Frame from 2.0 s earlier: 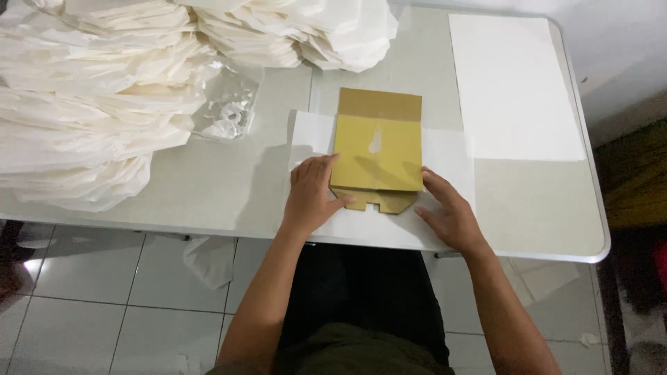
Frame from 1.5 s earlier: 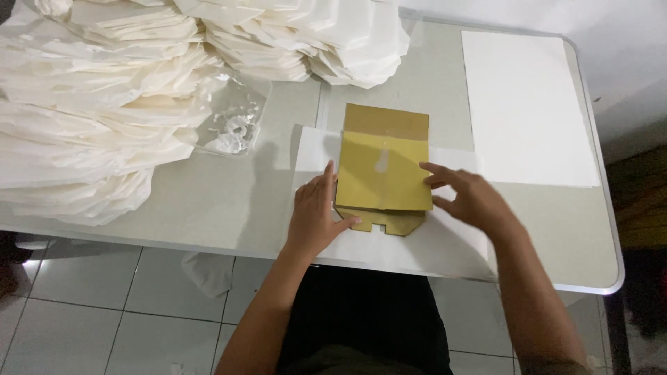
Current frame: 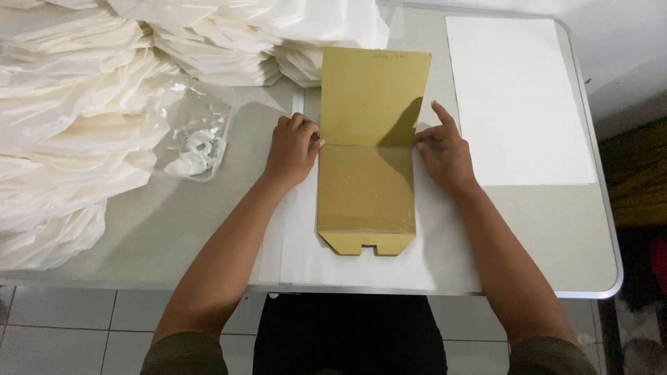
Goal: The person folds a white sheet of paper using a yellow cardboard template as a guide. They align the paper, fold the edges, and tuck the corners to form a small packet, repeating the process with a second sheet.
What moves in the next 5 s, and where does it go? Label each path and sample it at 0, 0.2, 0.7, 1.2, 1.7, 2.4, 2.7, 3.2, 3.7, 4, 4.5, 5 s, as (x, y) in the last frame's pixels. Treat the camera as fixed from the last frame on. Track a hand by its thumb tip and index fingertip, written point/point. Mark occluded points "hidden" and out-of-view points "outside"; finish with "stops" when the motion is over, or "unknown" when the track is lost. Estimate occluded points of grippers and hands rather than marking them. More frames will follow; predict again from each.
left hand: (319, 140)/(316, 139) (320, 141)/(316, 139) (320, 138)/(316, 138) (318, 140)/(316, 138) (315, 145)/(319, 132) (318, 140)/(318, 134) (313, 142)/(306, 138) (316, 147)/(311, 143) (304, 150)/(291, 143) (295, 149)/(289, 132) (294, 149)/(288, 127) (290, 155)/(286, 135)
right hand: (424, 150)/(434, 102) (430, 149)/(431, 105) (421, 155)/(427, 108) (421, 156)/(426, 110) (410, 159)/(424, 113) (416, 154)/(422, 114) stops

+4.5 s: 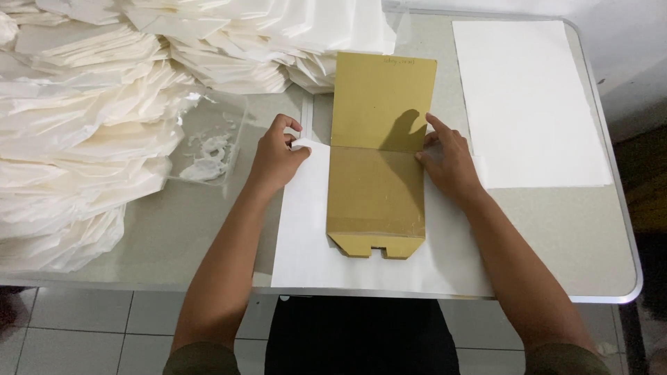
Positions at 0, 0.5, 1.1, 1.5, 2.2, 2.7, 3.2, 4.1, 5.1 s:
white sheet of paper: (377, 265) (377, 265) (376, 266) (361, 245) (378, 234) (375, 233) stops
left hand: (303, 153)/(298, 133) (300, 159)/(296, 140) (302, 156)/(299, 139) (337, 175)/(345, 143) (363, 209)/(379, 184) (360, 214)/(375, 181) (367, 239)/(376, 181) (371, 264)/(381, 182) (347, 337)/(368, 266)
right hand: (422, 157)/(430, 117) (421, 156)/(428, 116) (423, 157)/(429, 118) (424, 156)/(426, 119) (435, 176)/(437, 127) (436, 207)/(430, 162) (436, 204)/(421, 165) (383, 201)/(374, 153) (376, 193)/(370, 157)

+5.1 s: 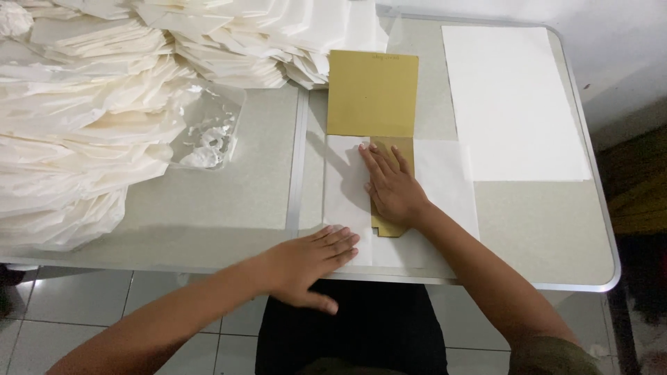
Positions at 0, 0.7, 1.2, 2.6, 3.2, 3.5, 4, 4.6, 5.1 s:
left hand: (336, 312)/(358, 249) (364, 213)/(360, 160) (365, 210)/(361, 159) (363, 213)/(358, 158) (360, 215)/(357, 159) (360, 227)/(357, 159) (361, 235)/(357, 159) (360, 238)/(357, 159) (360, 187)/(365, 161)
right hand: (368, 182)/(362, 148) (369, 182)/(366, 147) (375, 188)/(377, 147) (404, 199)/(409, 155) (403, 199)/(405, 157) (403, 198)/(403, 157) (355, 206)/(359, 166) (361, 201)/(362, 161) (198, 193)/(194, 151)

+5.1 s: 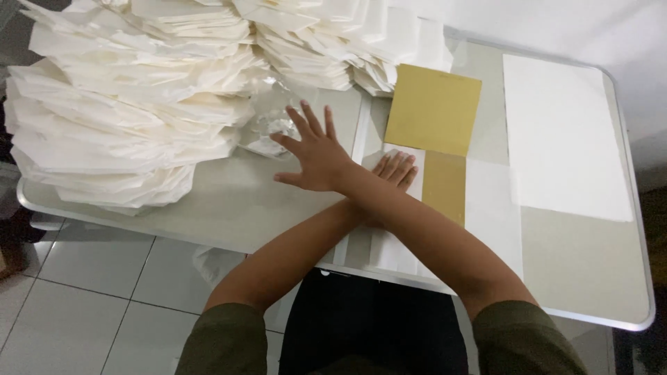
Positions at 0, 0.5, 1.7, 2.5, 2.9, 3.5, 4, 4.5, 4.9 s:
left hand: (411, 196)/(422, 173) (409, 190)/(419, 170) (423, 229)/(415, 158) (419, 230)/(426, 149) (417, 228)/(426, 150) (416, 228)/(424, 150) stops
right hand: (271, 179)/(270, 138) (256, 178)/(252, 143) (442, 192)/(428, 163) (434, 177)/(423, 160) (431, 201)/(417, 180) (431, 181)/(422, 157) (436, 221)/(421, 200) (436, 193)/(422, 174) (432, 186)/(423, 167)

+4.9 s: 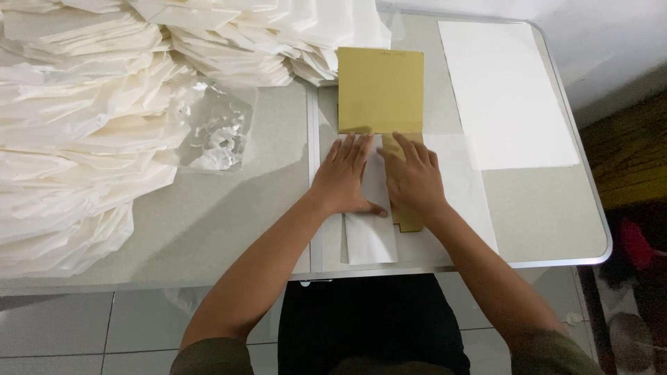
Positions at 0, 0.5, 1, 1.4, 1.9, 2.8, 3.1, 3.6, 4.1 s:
left hand: (388, 217)/(373, 135) (389, 218)/(372, 135) (390, 216)/(372, 133) (388, 219)/(372, 135) (387, 216)/(373, 134) (371, 166)/(375, 142) (372, 166)/(375, 142) (388, 218)/(370, 144) (387, 217)/(373, 143)
right hand: (392, 170)/(380, 152) (397, 200)/(379, 182) (396, 195)/(381, 177) (393, 173)/(382, 156) (393, 185)/(380, 158) (197, 190)/(202, 158) (195, 181)/(198, 154) (391, 152)/(360, 140) (393, 226)/(387, 203)

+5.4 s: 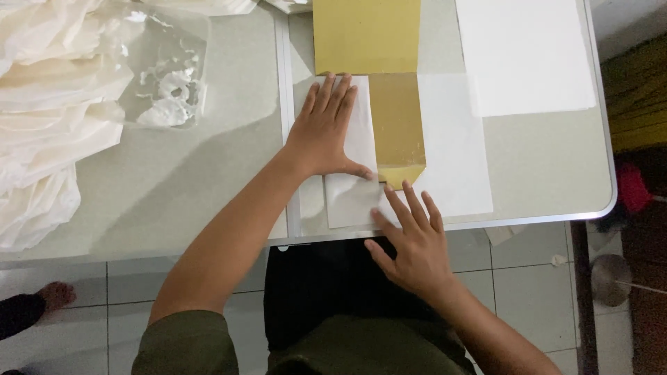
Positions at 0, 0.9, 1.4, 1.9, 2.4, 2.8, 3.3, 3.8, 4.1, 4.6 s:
white sheet of paper: (375, 190) (375, 190) (375, 190) (375, 190) (375, 190) (375, 190) (439, 150) (429, 158) (373, 166) (368, 168)
left hand: (374, 179)/(355, 90) (375, 179)/(352, 87) (375, 177)/(352, 86) (374, 178)/(351, 86) (374, 177)/(354, 90) (372, 179)/(355, 106) (371, 178)/(358, 150) (355, 165)/(353, 158) (346, 165)/(345, 169) (342, 164)/(342, 167)
right hand: (362, 239)/(372, 213) (361, 247)/(373, 207) (356, 262)/(372, 211) (360, 259)/(374, 219) (362, 248)/(379, 215) (444, 156)/(492, 119) (486, 133)/(517, 85) (415, 127)/(463, 47) (369, 141)/(398, 80) (361, 146)/(382, 88)

